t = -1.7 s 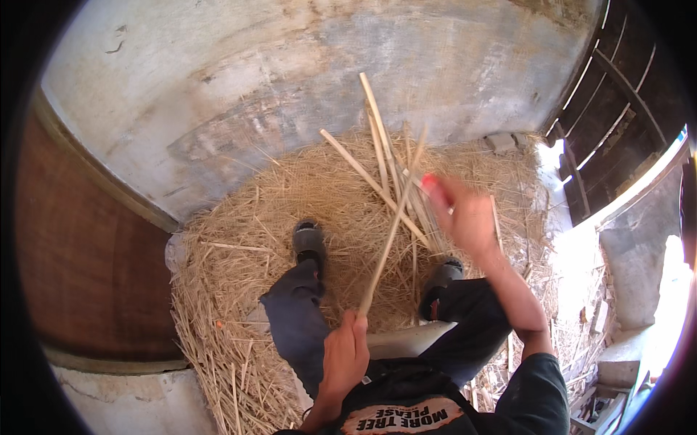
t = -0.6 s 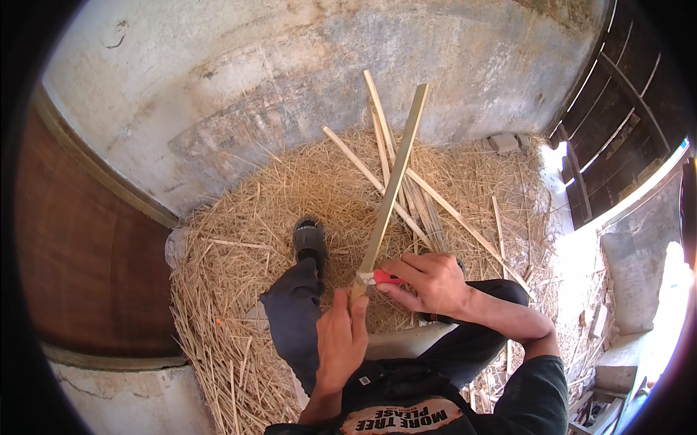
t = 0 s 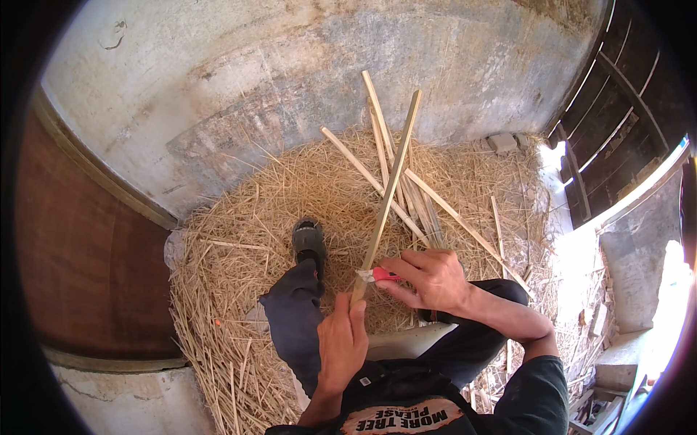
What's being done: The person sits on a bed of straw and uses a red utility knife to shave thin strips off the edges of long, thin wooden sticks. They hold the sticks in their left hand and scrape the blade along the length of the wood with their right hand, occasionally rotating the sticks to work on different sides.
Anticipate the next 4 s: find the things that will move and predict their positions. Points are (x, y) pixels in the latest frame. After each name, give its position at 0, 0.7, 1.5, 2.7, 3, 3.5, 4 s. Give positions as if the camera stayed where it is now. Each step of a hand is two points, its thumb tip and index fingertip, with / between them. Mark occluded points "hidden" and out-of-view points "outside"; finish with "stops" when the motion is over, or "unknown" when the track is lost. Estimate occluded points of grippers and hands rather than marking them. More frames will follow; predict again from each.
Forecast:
red utility knife: (382, 274) (435, 191) (396, 263) (428, 230) (426, 225) (425, 213) (476, 173)
long flat bamboo stick: (386, 207) (394, 240) (395, 210) (389, 246) (390, 245) (379, 235) (315, 53)
left hand: (359, 301)/(357, 302) (363, 320)/(361, 325) (357, 300)/(370, 316) (362, 277)/(385, 310) (364, 275)/(386, 308) (354, 272)/(372, 295) (279, 89)/(289, 123)
right hand: (383, 285)/(385, 264) (430, 193)/(434, 187) (394, 271)/(396, 257) (417, 231)/(409, 219) (418, 236)/(412, 215) (428, 228)/(414, 216) (480, 165)/(464, 144)

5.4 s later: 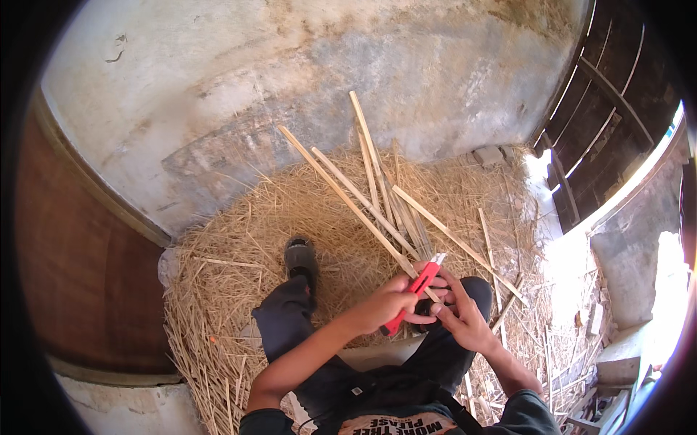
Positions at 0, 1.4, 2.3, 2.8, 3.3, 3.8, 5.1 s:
red utility knife: (415, 290) (400, 277) (405, 283) (348, 224) (321, 200) (409, 293) (406, 303)
long flat bamboo stick: (381, 239) (386, 228) (390, 234) (387, 256) (395, 252) (393, 249) (389, 249)
left hand: (414, 303)/(432, 265) (403, 287)/(391, 275) (408, 292)/(390, 285) (355, 231)/(340, 229) (324, 203)/(317, 206) (412, 303)/(392, 296) (408, 313)/(389, 307)
right hand: (434, 308)/(442, 269) (427, 299)/(424, 269) (433, 306)/(428, 277) (432, 323)/(428, 294) (438, 321)/(434, 295) (434, 316)/(432, 287) (433, 319)/(432, 290)

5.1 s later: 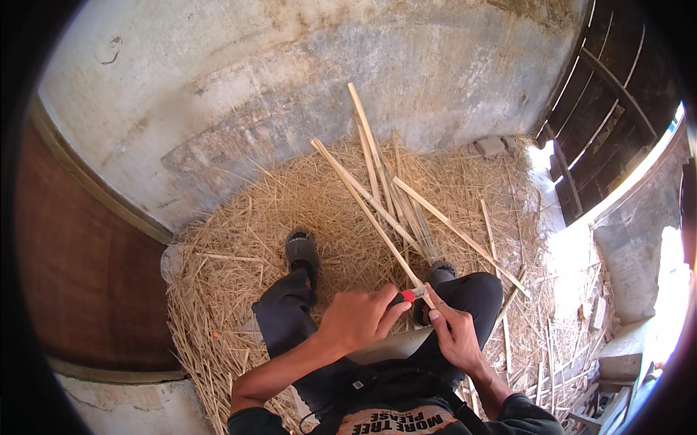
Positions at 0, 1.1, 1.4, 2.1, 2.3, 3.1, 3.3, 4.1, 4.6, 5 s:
red utility knife: (404, 297) (407, 298) (357, 249) (400, 294) (400, 291) (405, 289) (403, 285) (404, 277) (336, 225) (399, 290)
long flat bamboo stick: (387, 241) (388, 240) (385, 261) (381, 246) (383, 242) (388, 239) (389, 241) (394, 237) (404, 242) (393, 238)
left hand: (406, 307)/(387, 301) (407, 306)/(388, 301) (362, 261)/(344, 260) (401, 304)/(383, 298) (402, 301)/(384, 296) (405, 298)/(385, 291) (404, 295)/(385, 288) (402, 282)/(383, 275) (344, 235)/(328, 234) (402, 299)/(384, 293)
right hand: (432, 312)/(431, 283) (431, 313)/(429, 282) (431, 327)/(427, 299) (428, 317)/(426, 286) (430, 315)/(428, 286) (434, 313)/(433, 284) (435, 315)/(434, 286) (436, 311)/(436, 281) (442, 313)/(446, 283) (431, 312)/(435, 278)

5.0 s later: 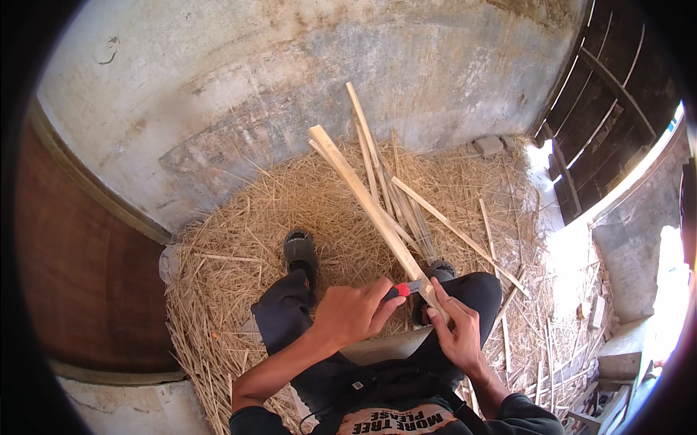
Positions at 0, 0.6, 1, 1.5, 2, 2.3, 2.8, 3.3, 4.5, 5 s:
red utility knife: (399, 290) (399, 291) (400, 299) (400, 295) (360, 260) (402, 293) (400, 292) (400, 271) (317, 229) (328, 231)
long flat bamboo stick: (392, 238) (388, 244) (385, 248) (387, 245) (397, 248) (394, 242) (390, 246) (398, 235) (392, 241) (399, 178)
left hand: (401, 300)/(383, 294) (399, 300)/(381, 293) (399, 310)/(382, 302) (400, 305)/(383, 297) (366, 270)/(350, 268) (402, 304)/(388, 295) (403, 301)/(384, 295) (403, 281)/(383, 275) (349, 220)/(333, 222) (334, 206)/(347, 209)
right hand: (430, 312)/(435, 279) (428, 317)/(431, 284) (427, 320)/(429, 288) (429, 317)/(432, 286) (434, 323)/(437, 292) (434, 315)/(437, 282) (431, 317)/(434, 285) (437, 309)/(441, 278) (428, 285)/(428, 249) (432, 219)/(429, 177)

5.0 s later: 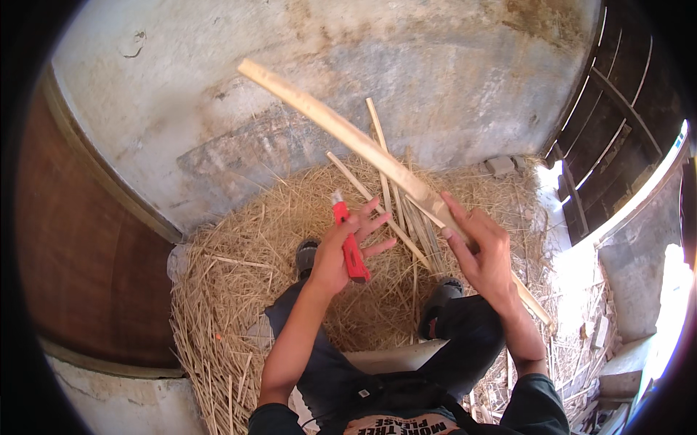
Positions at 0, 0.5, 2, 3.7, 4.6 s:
red utility knife: (348, 239) (353, 245) (382, 250) (369, 215) (502, 174)
long flat bamboo stick: (419, 192) (397, 153) (431, 165) (341, 167) (361, 129)
left hand: (356, 215)/(367, 219) (363, 233)/(369, 249) (394, 241)/(394, 260) (375, 241)/(374, 199) (272, 179)/(291, 150)
right hand: (448, 232)/(447, 193) (408, 202)/(406, 181) (396, 211)/(392, 212) (376, 225)/(369, 225) (472, 170)/(477, 145)

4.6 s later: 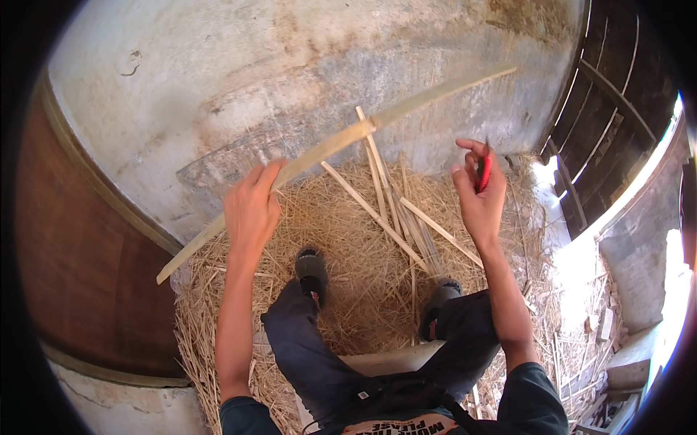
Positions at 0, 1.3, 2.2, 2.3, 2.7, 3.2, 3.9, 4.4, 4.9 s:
red utility knife: (484, 172) (443, 233) (398, 272) (397, 272) (397, 273) (395, 270) (391, 274) (396, 259) (455, 185)
long flat bamboo stick: (343, 138) (402, 238) (397, 220) (397, 220) (392, 218) (389, 215) (386, 216) (384, 220) (402, 256)
left hand: (262, 190)/(278, 162) (359, 300)/(364, 300) (359, 300)/(359, 304) (360, 300)/(357, 301) (358, 299)/(354, 300) (360, 297)/(354, 298) (355, 303)/(355, 306) (352, 313)/(351, 316) (355, 345)/(358, 353)
right hand: (454, 170)/(456, 146) (435, 241)/(429, 220) (393, 283)/(391, 260) (392, 283)/(390, 260) (392, 284)/(390, 263) (391, 281)/(390, 260) (388, 284)/(387, 262) (395, 269)/(395, 251) (451, 178)/(453, 172)

